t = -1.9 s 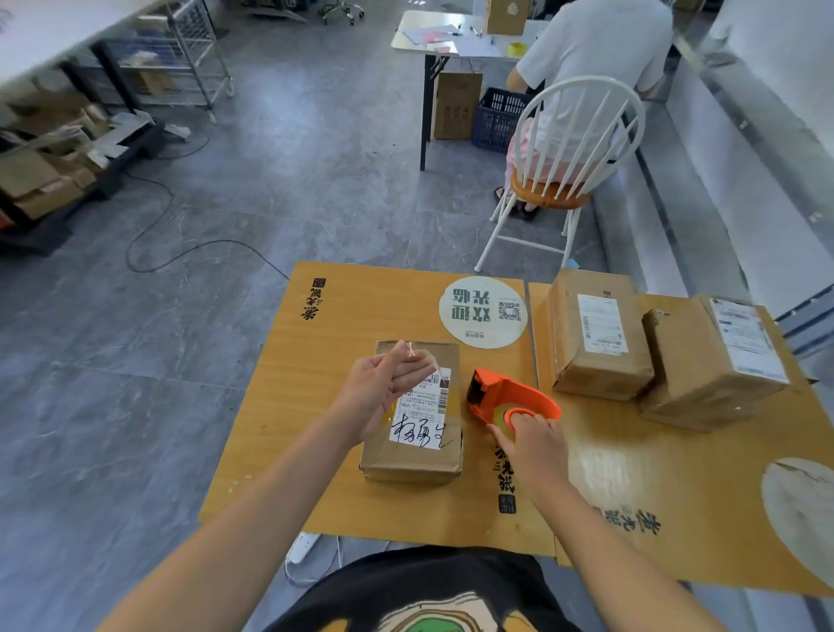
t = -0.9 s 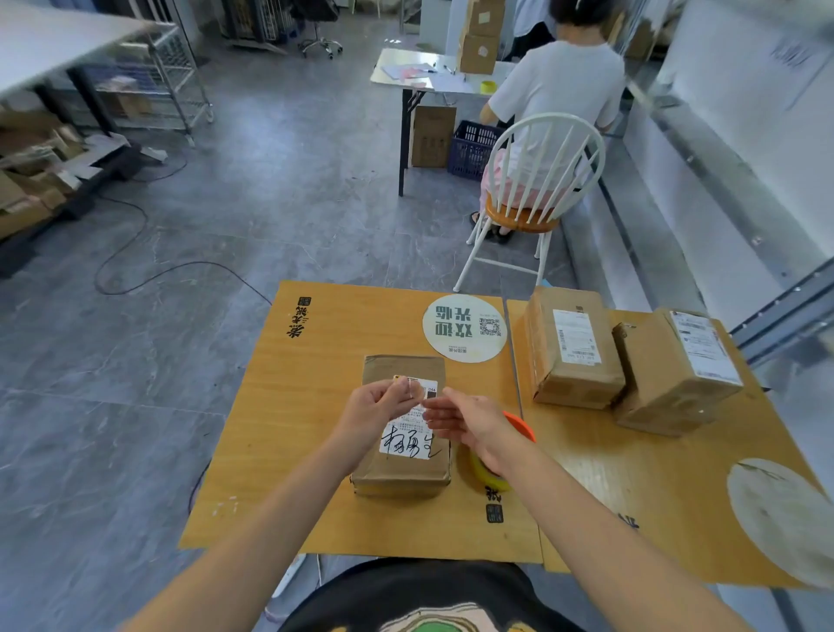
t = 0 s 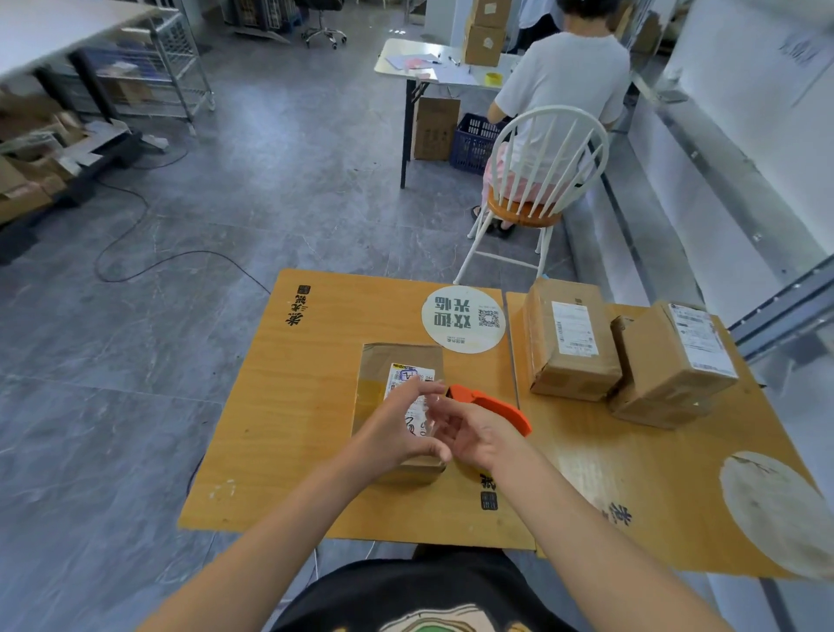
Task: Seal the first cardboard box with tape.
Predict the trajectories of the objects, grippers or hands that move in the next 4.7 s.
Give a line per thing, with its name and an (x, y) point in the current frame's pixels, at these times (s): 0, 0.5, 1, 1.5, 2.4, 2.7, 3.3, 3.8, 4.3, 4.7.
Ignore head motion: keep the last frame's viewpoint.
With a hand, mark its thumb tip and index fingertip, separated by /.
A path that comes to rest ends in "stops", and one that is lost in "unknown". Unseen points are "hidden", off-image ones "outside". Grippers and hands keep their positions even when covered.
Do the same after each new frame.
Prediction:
strip of clear tape: (433, 401) (444, 405) (450, 425) (452, 434) (444, 437) (442, 433) (442, 432) (441, 420) (444, 411) (452, 413)
left hand: (456, 456)/(449, 390) (440, 384)/(442, 401) (453, 413)/(453, 405) (449, 400)/(446, 400) (446, 399)/(443, 401) (443, 395)/(441, 398) (448, 400)/(447, 399) (436, 396)/(433, 394) (441, 396)/(436, 399) (459, 393)/(462, 401)
right hand: (425, 408)/(424, 402) (448, 423)/(440, 402) (442, 440)/(448, 431) (450, 465)/(455, 462) (449, 481)/(460, 466) (450, 476)/(459, 459) (440, 477)/(457, 470) (450, 489)/(448, 493) (450, 398)/(441, 391) (457, 404)/(438, 407)

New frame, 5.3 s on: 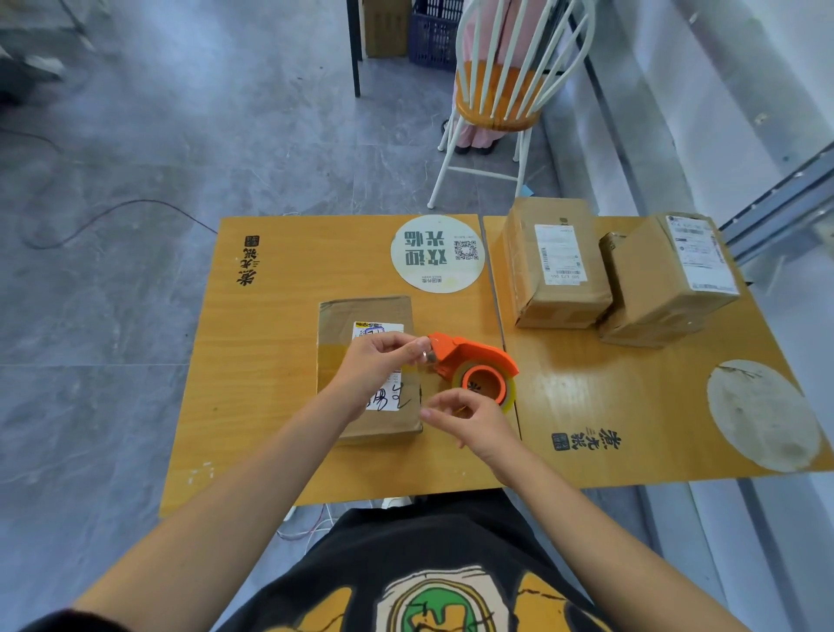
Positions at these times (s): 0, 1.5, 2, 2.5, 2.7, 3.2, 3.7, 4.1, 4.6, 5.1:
strip of clear tape: (425, 381) (417, 397) (419, 398) (420, 387) (418, 387) hidden hidden hidden hidden hidden
left hand: (428, 343)/(428, 353) (418, 361)/(418, 358) (417, 354)/(400, 356) (362, 350)/(364, 336) (360, 358)/(363, 336) (368, 357)/(363, 340) stops
right hand: (421, 409)/(427, 405) (421, 430)/(426, 441) (405, 434)/(429, 452) (414, 407)/(425, 430) (413, 406)/(419, 422) (412, 358)/(415, 386) (421, 384)/(410, 375) (430, 420)/(413, 402) (412, 359)/(413, 371) (429, 407)/(412, 397)

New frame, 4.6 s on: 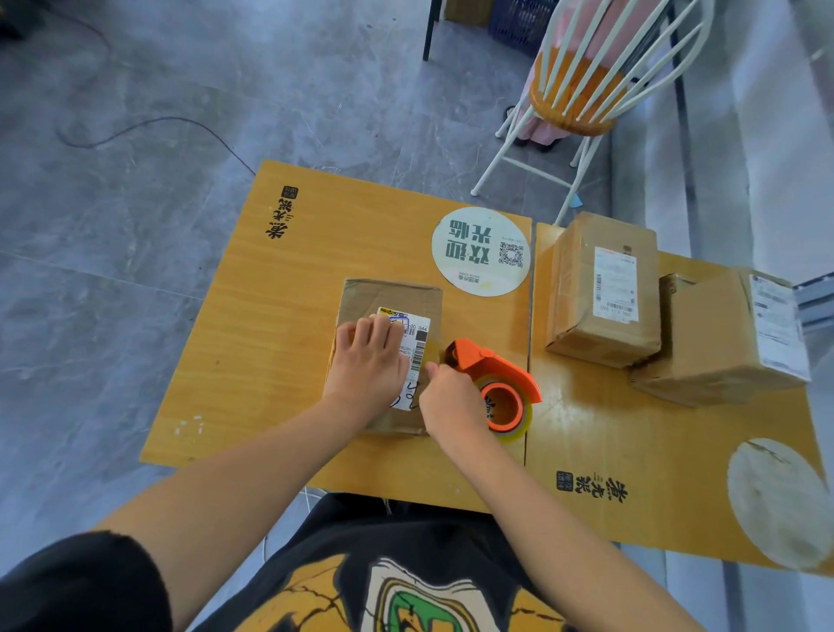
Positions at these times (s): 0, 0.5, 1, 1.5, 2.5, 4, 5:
small cardboard box with yellow tape and handwritten label: (386, 356) (385, 359) (381, 363) (382, 365) (406, 349) (416, 373) (404, 367)
left hand: (393, 350)/(384, 333) (390, 349)/(384, 333) (337, 335)/(351, 317) (323, 371)/(333, 354) (356, 356)/(356, 341) (375, 436)/(382, 406) (366, 357)/(383, 365)
right hand: (434, 364)/(431, 375) (441, 420)/(424, 402) (462, 376)/(455, 411) (435, 387)/(425, 386) (429, 372)/(454, 367) (420, 381)/(457, 365) (454, 363)/(446, 353)

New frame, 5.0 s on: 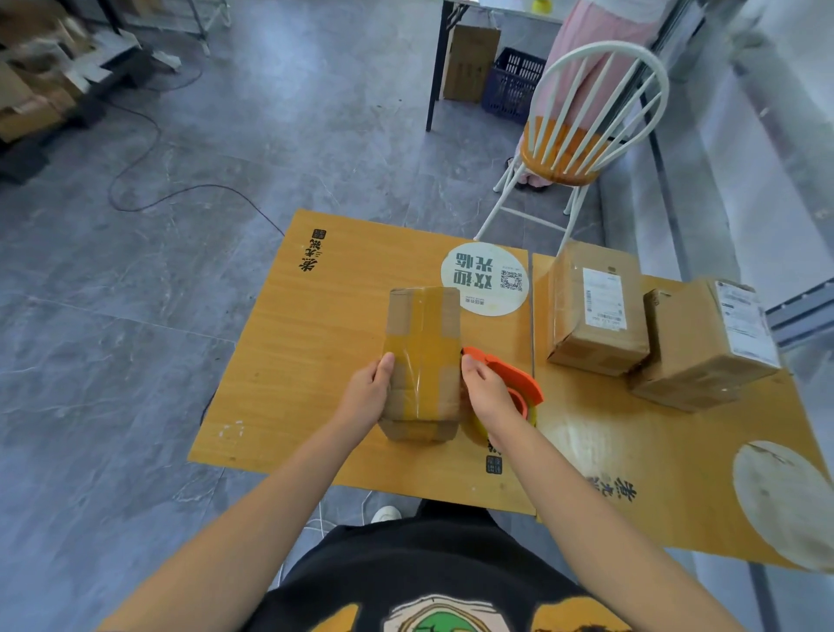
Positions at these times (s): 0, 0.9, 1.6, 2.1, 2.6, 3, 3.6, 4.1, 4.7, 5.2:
small cardboard box with yellow tape and handwritten label: (422, 362) (443, 351) (437, 343) (422, 341) (420, 348) (422, 347) (430, 356) (415, 351) (442, 351) (442, 351)
orange tape dispenser with tape roll: (508, 387) (508, 387) (508, 387) (487, 357) (487, 351) (496, 346) (515, 355) (579, 336) (536, 350) (520, 375)
left hand: (390, 355)/(404, 365) (386, 337)/(387, 331) (412, 322)/(374, 325) (400, 329)/(367, 334) (398, 341)/(376, 350) (398, 342)/(383, 345) (406, 346)/(387, 344) (393, 341)/(374, 342) (441, 312)/(442, 298) (477, 361)/(472, 361)
right hand: (465, 360)/(458, 356) (457, 367)/(477, 383) (465, 361)/(479, 369) (461, 355)/(478, 380) (466, 361)/(480, 369) (482, 357)/(505, 363) (504, 361)/(530, 363) (569, 321)/(593, 332) (544, 332)/(551, 349) (533, 369)/(544, 379)

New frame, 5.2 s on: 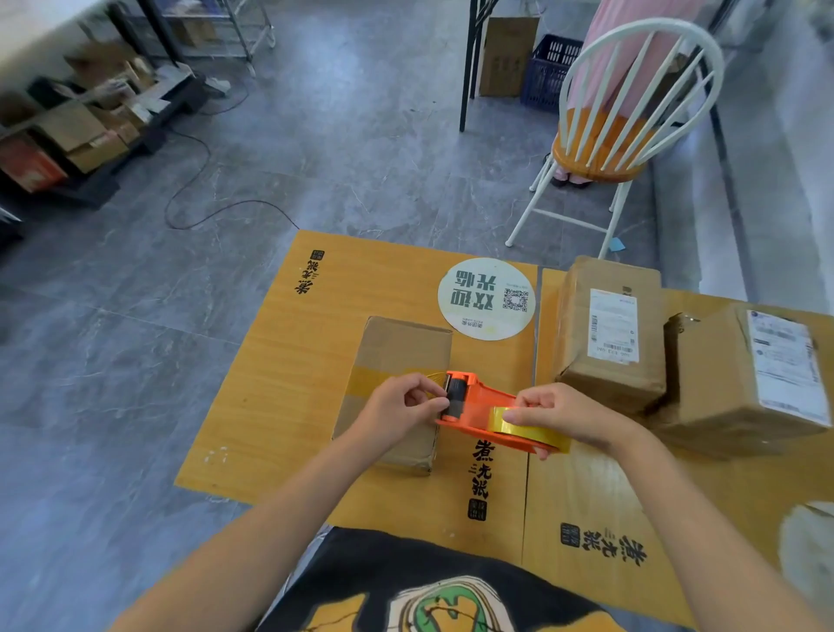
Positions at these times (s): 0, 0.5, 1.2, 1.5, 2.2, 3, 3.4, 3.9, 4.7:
orange tape dispenser with tape roll: (502, 416) (492, 435) (499, 425) (500, 419) (518, 414) (528, 321) (515, 372) (516, 402) (509, 484)
strip of clear tape: hidden hidden hidden hidden hidden (437, 342) (423, 361) (424, 381) (448, 419)
left hand: (446, 403)/(442, 401) (446, 388)/(430, 398) (403, 355)/(393, 369) (405, 355)/(395, 371) (367, 341)/(364, 361) (440, 354)/(453, 368) (414, 359)/(435, 358) (411, 369)/(439, 383) (461, 448)/(453, 420)
right hand: (501, 417)/(518, 427) (491, 400)/(503, 428) (527, 402)/(512, 413) (516, 383)/(520, 408) (567, 375)/(559, 399) (570, 311)/(562, 342) (519, 356)/(522, 386) (480, 425)/(500, 434) (443, 393)/(448, 409)

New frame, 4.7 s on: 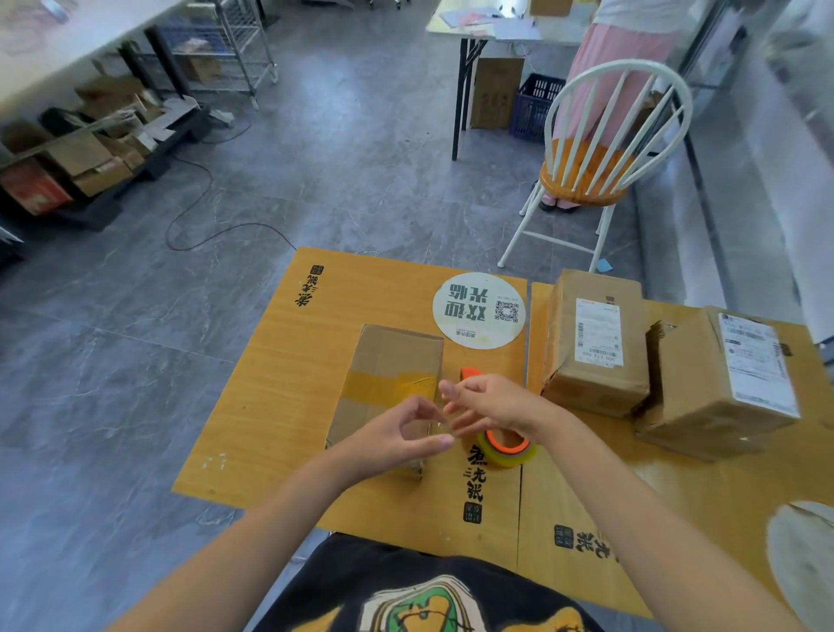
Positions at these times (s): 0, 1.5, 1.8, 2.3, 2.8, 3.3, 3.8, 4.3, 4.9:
strip of clear tape: (443, 414) (458, 406) (451, 411) (437, 437) (430, 439) (428, 438) (426, 440) (406, 434) (378, 435)
left hand: (456, 439)/(448, 416) (461, 424)/(441, 407) (450, 432)/(446, 432) (436, 459)/(424, 416) (428, 459)/(415, 414) (425, 458)/(422, 411) (425, 459)/(422, 414) (406, 457)/(388, 437) (366, 438)/(362, 402)
right hand: (438, 389)/(443, 408) (460, 380)/(458, 378) (467, 375)/(465, 368) (447, 391)/(448, 385) (431, 393)/(433, 387) (431, 395)/(431, 390) (426, 397)/(435, 372) (423, 359)/(418, 336) (420, 376)/(420, 345)

